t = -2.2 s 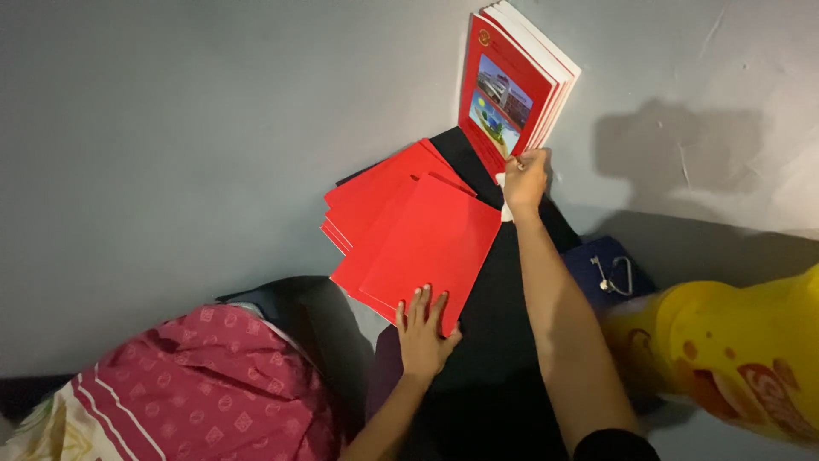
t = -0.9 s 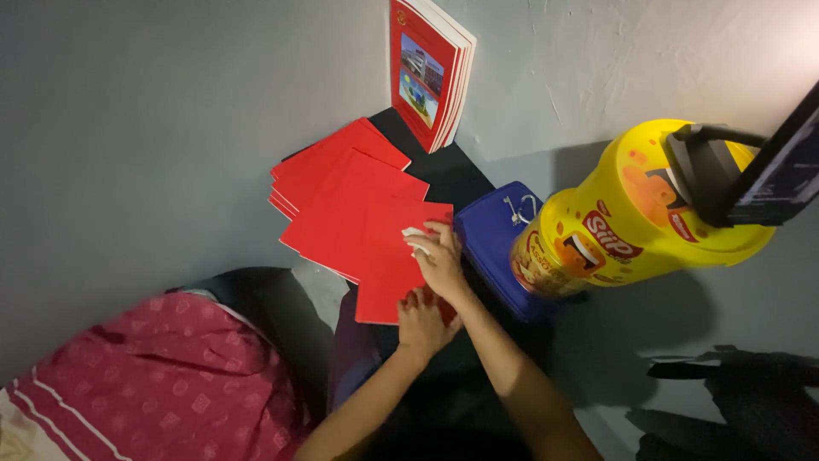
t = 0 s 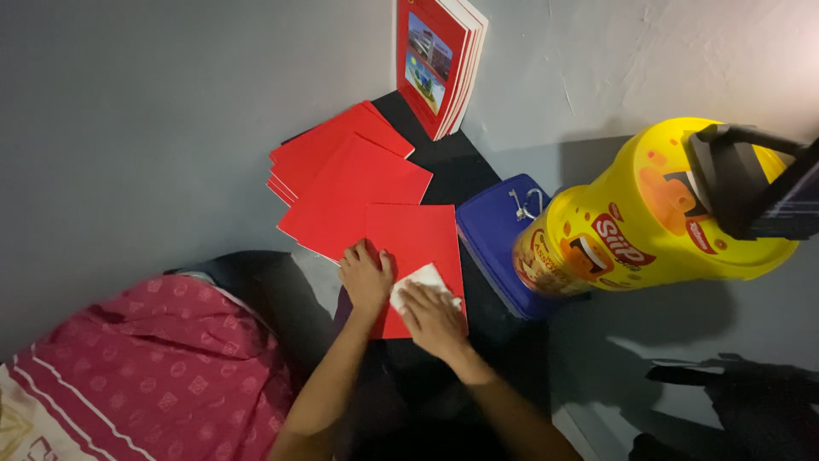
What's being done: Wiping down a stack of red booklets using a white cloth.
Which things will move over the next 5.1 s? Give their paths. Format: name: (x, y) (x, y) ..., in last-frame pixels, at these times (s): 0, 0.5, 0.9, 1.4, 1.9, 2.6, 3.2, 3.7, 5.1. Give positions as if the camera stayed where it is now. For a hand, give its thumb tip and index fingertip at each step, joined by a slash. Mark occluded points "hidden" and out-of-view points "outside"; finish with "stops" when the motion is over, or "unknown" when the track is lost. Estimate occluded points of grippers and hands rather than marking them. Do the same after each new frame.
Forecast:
white cloth: (422, 289) (422, 282) (430, 274) (415, 304) (404, 283) (412, 282) (430, 270) (431, 295) (417, 305)
right hand: (403, 310)/(402, 292) (388, 307)/(395, 276) (409, 284)/(414, 256) (394, 324)/(397, 289) (384, 301)/(389, 270) (391, 299)/(398, 267) (406, 280)/(417, 250) (410, 307)/(416, 276) (398, 321)/(401, 288)

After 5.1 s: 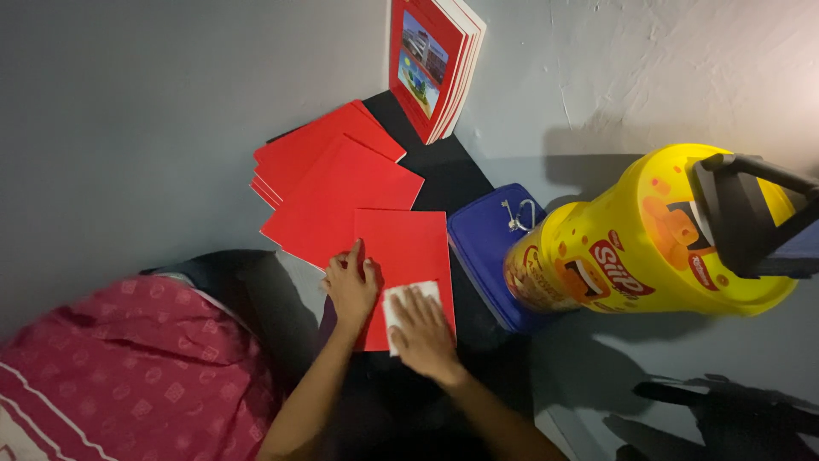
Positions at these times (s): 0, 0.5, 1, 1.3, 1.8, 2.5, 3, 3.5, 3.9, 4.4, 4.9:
white cloth: (412, 311) (407, 293) (433, 271) (403, 308) (424, 275) (421, 277) (425, 305) (411, 307) (439, 280) (432, 301) (428, 304)
right hand: (392, 327)/(396, 294) (386, 304)/(394, 272) (409, 280)/(423, 250) (381, 325)/(387, 290) (398, 285)/(410, 256) (398, 288)/(407, 257) (403, 319)/(409, 287) (390, 324)/(395, 289) (416, 292)/(426, 261) (411, 314)/(418, 282) (404, 317)/(412, 284)

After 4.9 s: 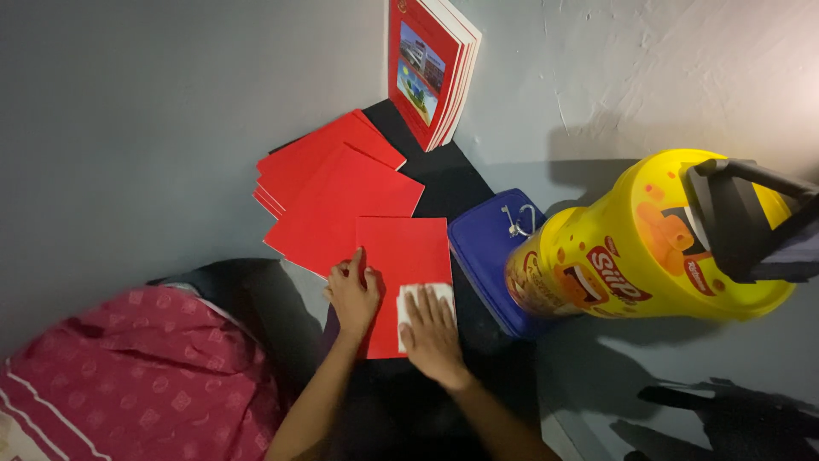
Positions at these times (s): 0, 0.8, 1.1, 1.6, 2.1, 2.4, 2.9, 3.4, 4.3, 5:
white cloth: (426, 311) (427, 302) (424, 302) (418, 306) (421, 290) (409, 320) (418, 301) (429, 284) (422, 310) (421, 277)
left hand: (371, 271)/(359, 251) (372, 271)/(360, 251) (373, 271)/(361, 251) (373, 271)/(360, 250) (372, 271)/(360, 250) (372, 272)/(360, 250) (372, 273)/(361, 252) (371, 273)/(360, 252) (371, 273)/(360, 252) (404, 292)/(403, 265)
right hand: (403, 324)/(411, 291) (403, 315)/(412, 283) (402, 316)/(409, 282) (396, 320)/(403, 286) (399, 302)/(407, 270) (389, 337)/(393, 302) (395, 312)/(404, 281) (406, 295)/(416, 265) (399, 323)/(407, 291) (403, 293)/(408, 266)

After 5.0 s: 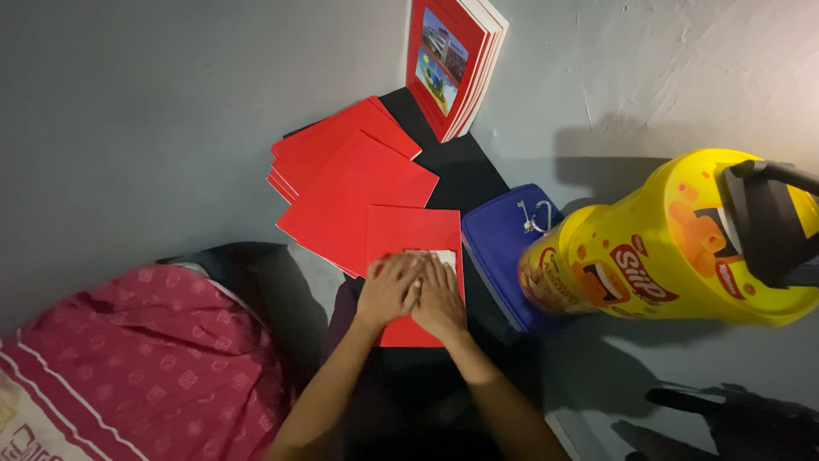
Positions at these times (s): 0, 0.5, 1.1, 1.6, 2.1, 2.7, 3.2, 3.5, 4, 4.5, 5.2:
white cloth: (433, 266) (426, 269) (430, 265) (417, 265) (411, 293) (417, 277) (388, 251) (417, 283) (387, 242) (415, 241) (376, 210)
left hand: (415, 281)/(416, 254) (419, 278)/(418, 250) (424, 276)/(420, 246) (414, 278)/(414, 246) (416, 316)/(419, 284) (428, 305)/(429, 272) (398, 271)/(394, 239) (425, 310)/(425, 278) (396, 263)/(392, 232) (421, 260)/(423, 231) (390, 227)/(381, 200)
right hand: (414, 282)/(420, 255) (580, 363)/(573, 346) (742, 316)/(739, 297) (522, 312)/(513, 306) (438, 320)/(440, 294) (438, 318)/(445, 292) (439, 299)/(445, 285) (440, 297)/(445, 282) (441, 284)/(448, 280) stops

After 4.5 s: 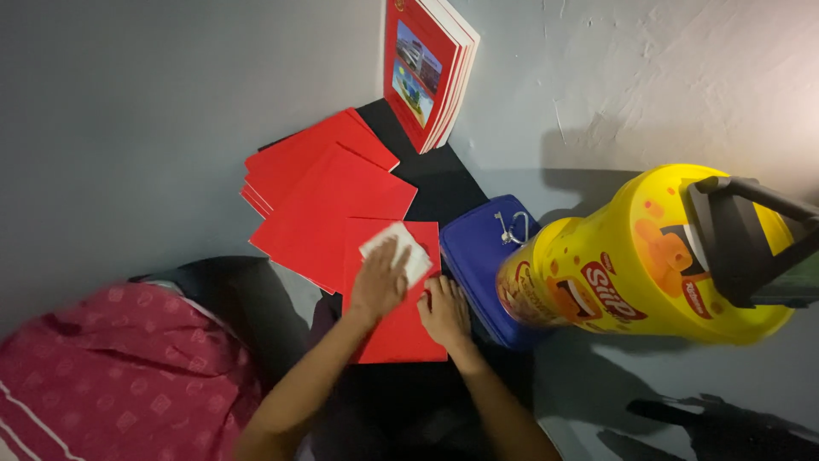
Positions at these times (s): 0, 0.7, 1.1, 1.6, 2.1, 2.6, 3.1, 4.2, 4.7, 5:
white cloth: (397, 254) (356, 224) (363, 302) (358, 321) (359, 342) (337, 284) (340, 295) (435, 312) (409, 301) (411, 306)
plain red booklet: (394, 289) (393, 290) (394, 290) (395, 290) (389, 304) (383, 308) (400, 292) (400, 316) (413, 313) (407, 319)
left hand: (403, 273)/(404, 243) (371, 240)/(361, 214) (374, 323)/(366, 291) (359, 339)/(345, 308) (359, 333)/(352, 333) (338, 266)/(335, 261) (337, 283)/(331, 264) (449, 325)/(432, 297) (414, 320)/(377, 288) (417, 326)/(378, 295)
right hand: (422, 295)/(428, 287) (423, 295)/(429, 286) (423, 297)/(429, 290) (425, 297)/(429, 289) (419, 308)/(418, 294) (414, 310)/(415, 292) (439, 287)/(439, 270) (454, 317)/(449, 304) (461, 311)/(458, 301) (439, 338)/(448, 309)

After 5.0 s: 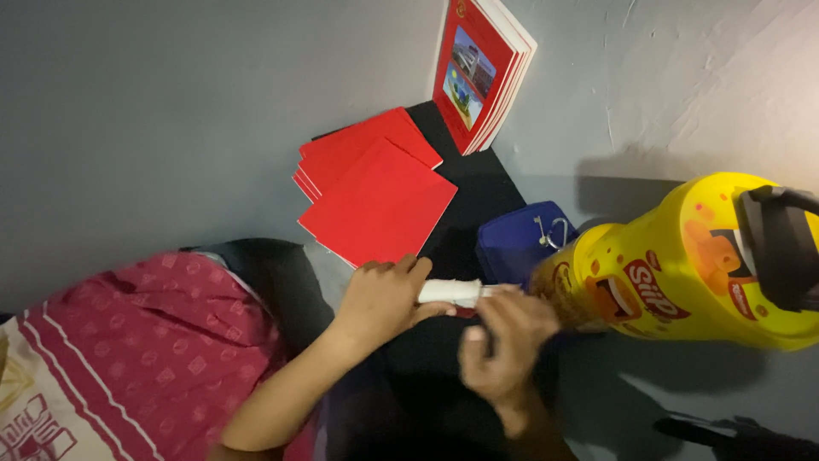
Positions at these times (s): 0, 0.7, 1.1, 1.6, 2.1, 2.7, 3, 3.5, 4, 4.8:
white cloth: (449, 292) (453, 291) (485, 290) (459, 290) (436, 287) (435, 282) (454, 283) (461, 285) (436, 291) (460, 287)
plain red booklet: (445, 303) (435, 299) (438, 294) (433, 296) (432, 292) (436, 296) (447, 298) (454, 298) (441, 294) (432, 292)
left hand: (453, 311)/(418, 279) (443, 311)/(421, 262) (451, 321)/(421, 261) (447, 317)/(427, 248) (436, 302)/(426, 248) (439, 291)/(433, 265) (444, 295)/(424, 281) (450, 297)/(424, 283) (440, 306)/(425, 271) (427, 296)/(419, 260)
right hand: (477, 323)/(489, 296) (454, 299)/(454, 272) (492, 291)/(495, 272) (471, 293)/(471, 275) (438, 288)/(443, 274) (446, 287)/(445, 264) (495, 294)/(505, 267) (712, 308)/(723, 272) (426, 303)/(435, 265) (462, 278)/(470, 273)

